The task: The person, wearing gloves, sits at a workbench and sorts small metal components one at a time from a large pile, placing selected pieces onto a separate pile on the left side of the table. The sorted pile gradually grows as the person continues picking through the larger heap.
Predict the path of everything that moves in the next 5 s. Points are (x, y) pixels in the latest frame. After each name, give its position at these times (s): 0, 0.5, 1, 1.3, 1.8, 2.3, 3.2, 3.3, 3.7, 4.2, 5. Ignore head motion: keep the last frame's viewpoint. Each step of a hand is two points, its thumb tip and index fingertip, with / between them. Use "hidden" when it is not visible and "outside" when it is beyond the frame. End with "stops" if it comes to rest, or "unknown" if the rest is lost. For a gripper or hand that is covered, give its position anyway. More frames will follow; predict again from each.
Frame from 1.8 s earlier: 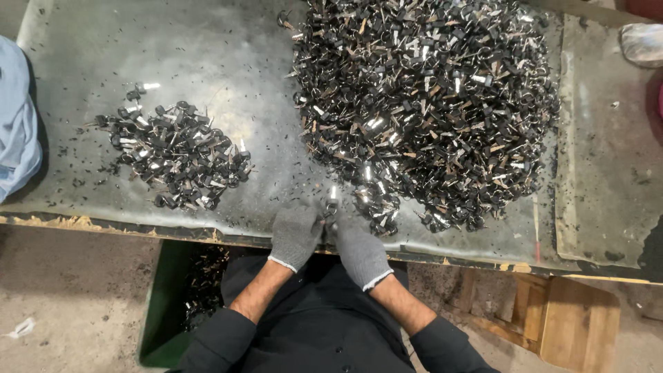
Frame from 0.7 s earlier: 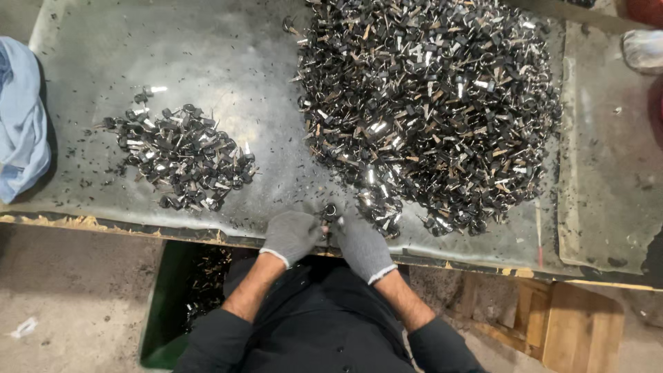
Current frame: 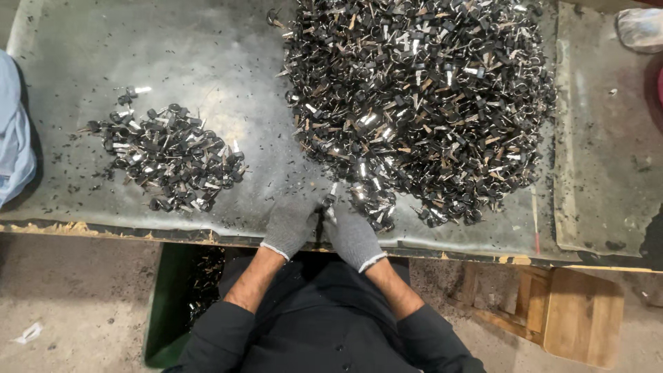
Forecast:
black-headed keys on ring: (329, 199) (330, 201) (323, 198) (324, 202) (321, 201) (326, 217) (327, 214) (295, 197) (234, 178) stops
black-headed keys on ring: hidden hidden hidden hidden hidden hidden hidden hidden (356, 201) (337, 201) (332, 200)
left hand: (316, 216)/(318, 206) (315, 219)/(319, 203) (317, 213)/(317, 207) (315, 214)/(320, 206) (311, 218)/(322, 204) (317, 226)/(314, 223) (314, 219)/(310, 218) (304, 204)/(298, 209) (355, 211)/(355, 195) (323, 217)/(325, 207) (323, 217)/(326, 205)
right hand: (328, 225)/(339, 215) (333, 219)/(340, 217) (333, 216)/(339, 214) (333, 222)/(331, 195) (327, 229)/(334, 221) (331, 234)/(339, 209) (329, 224)/(347, 203) (325, 228)/(335, 208) (345, 240)/(355, 224) (334, 222)/(344, 211) (335, 224)/(343, 214)

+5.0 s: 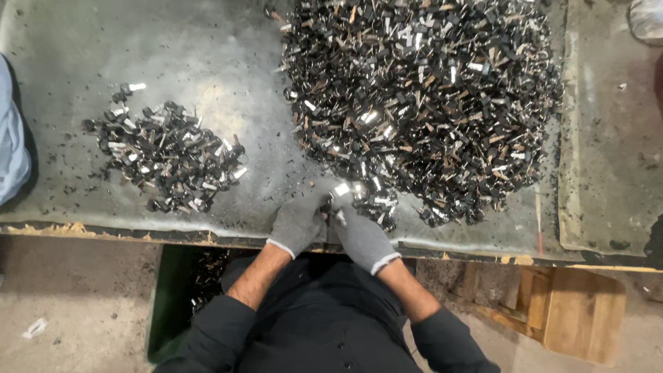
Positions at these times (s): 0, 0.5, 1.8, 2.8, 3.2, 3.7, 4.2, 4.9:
right hand: (336, 222)/(343, 211) (341, 221)/(352, 196) (339, 221)/(347, 218) (335, 219)/(340, 211) (333, 222)/(328, 205) (333, 223)/(334, 209) (332, 218)/(337, 203) (329, 229)/(333, 224)

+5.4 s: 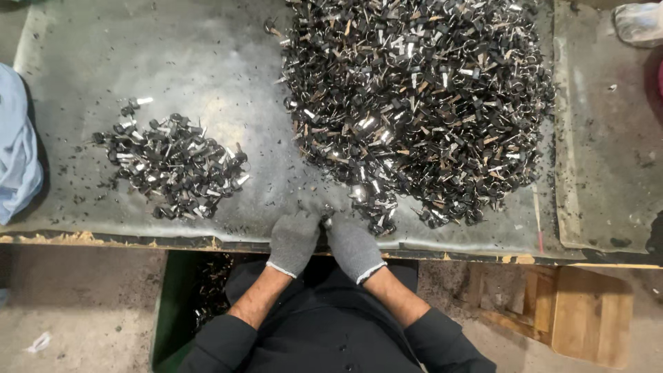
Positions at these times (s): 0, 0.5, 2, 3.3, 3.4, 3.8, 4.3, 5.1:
small metal blade tool: (328, 223) (331, 222) (353, 226) hidden hidden (342, 228) (337, 223) (356, 224)
left hand: (314, 224)/(314, 221) (316, 227)/(314, 227) (329, 221)/(332, 209) (321, 223)/(327, 206) (321, 223)/(333, 208) (324, 223)/(318, 223) (324, 228)/(320, 229) (329, 217)/(334, 209)
right hand: (331, 232)/(341, 227) (323, 237)/(331, 230) (349, 235)/(354, 224) (342, 232)/(341, 226) (340, 232)/(343, 227) (343, 236)/(354, 230) (339, 230)/(345, 232) (354, 234)/(362, 232)

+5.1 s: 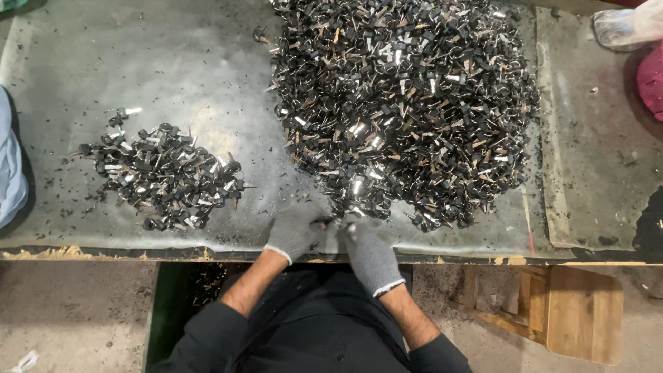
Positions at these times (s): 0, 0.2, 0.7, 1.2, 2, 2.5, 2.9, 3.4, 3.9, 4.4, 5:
black-headed keys on ring: (325, 221) (324, 222) (324, 218) (327, 222) (327, 223) (331, 221) (329, 221) (325, 222) (328, 228) (272, 203) hidden
small metal blade tool: (350, 229) (340, 232) hidden hidden (330, 228) (334, 230) (332, 227) (335, 222) (328, 233) (335, 231) (337, 226)
left hand: (322, 224)/(328, 215) (320, 229)/(322, 218) (317, 226)/(318, 219) (317, 227)/(319, 221) (316, 227)/(323, 219) (317, 232)/(321, 222) (319, 231)/(322, 219) (315, 234)/(319, 219) (318, 236)/(317, 234) (308, 211)/(298, 216) (326, 224)/(322, 218)
right hand: (348, 240)/(356, 237) (337, 241)/(345, 221) (340, 231)/(340, 227) (346, 236)/(345, 230) (334, 235)/(341, 233) (339, 236)/(345, 234) (332, 235)/(339, 230) (327, 234)/(336, 228) (338, 239)/(343, 236) (334, 238)/(339, 232) (341, 239)/(348, 234)

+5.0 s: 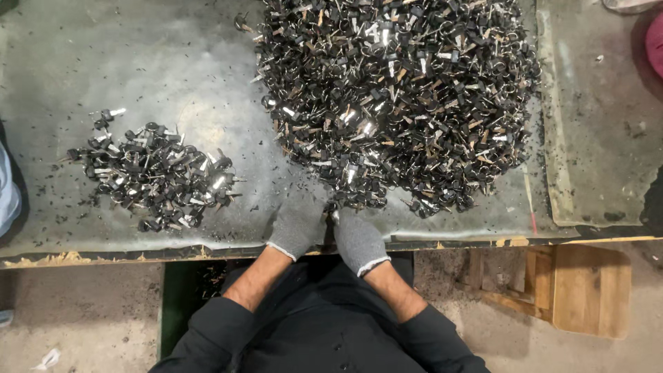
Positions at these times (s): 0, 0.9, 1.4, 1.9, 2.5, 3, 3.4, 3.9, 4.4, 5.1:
black-headed keys on ring: (330, 208) (329, 211) (325, 210) (321, 204) (320, 203) (324, 216) (319, 223) (320, 222) (334, 207) (323, 206)
small metal blade tool: (336, 216) (332, 217) (329, 217) (326, 210) (322, 212) (328, 220) (333, 227) (335, 247) (342, 226) (336, 223)
left hand: (324, 214)/(320, 208) (317, 223)/(317, 212) (315, 220)/(318, 208) (311, 216)/(316, 203) (308, 218)/(311, 209) (314, 223)/(313, 224) (312, 232)/(303, 233) (305, 228)/(299, 214) (325, 218)/(327, 198) (316, 219)/(312, 213)
right hand: (340, 228)/(347, 222) (339, 227)/(340, 218) (333, 223)/(341, 223) (328, 220)/(334, 211) (327, 219)/(337, 211) (322, 232)/(330, 224) (330, 236)/(335, 232) (337, 256)/(346, 248) (341, 236)/(350, 224) (342, 224)/(339, 215)

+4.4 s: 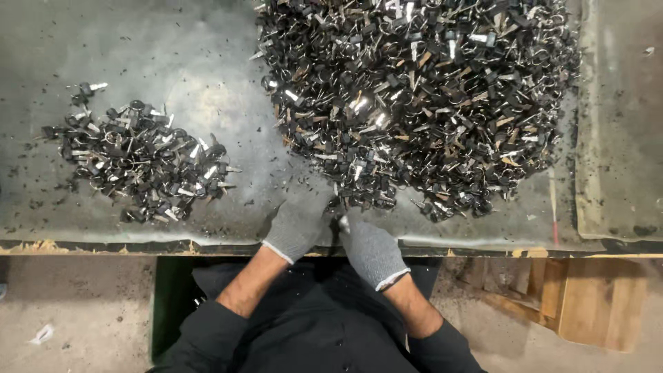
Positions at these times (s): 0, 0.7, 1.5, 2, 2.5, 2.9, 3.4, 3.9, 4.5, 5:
black-headed keys on ring: (337, 202) (325, 200) (329, 200) (327, 202) (325, 200) (330, 210) (232, 188) (220, 192) stops
small metal blade tool: (344, 223) (338, 219) (331, 215) (338, 215) (335, 219) (328, 221) (334, 219) (343, 210) (331, 209) (332, 214)
left hand: (327, 214)/(330, 193) (317, 214)/(313, 207) (316, 220)/(317, 215) (315, 221)/(319, 196) (315, 223)/(312, 219) (319, 224)/(315, 226) (315, 200)/(315, 198) (325, 209)/(320, 196) (315, 212)/(318, 200) (320, 217)/(320, 212)
right hand: (343, 234)/(353, 220) (345, 221)/(342, 211) (343, 227)/(346, 203) (337, 223)/(344, 219) (335, 226)/(345, 221) (332, 233)/(342, 229) (337, 227)/(342, 223) (339, 225)/(341, 212) (344, 222)/(344, 212) (341, 220)/(348, 208)

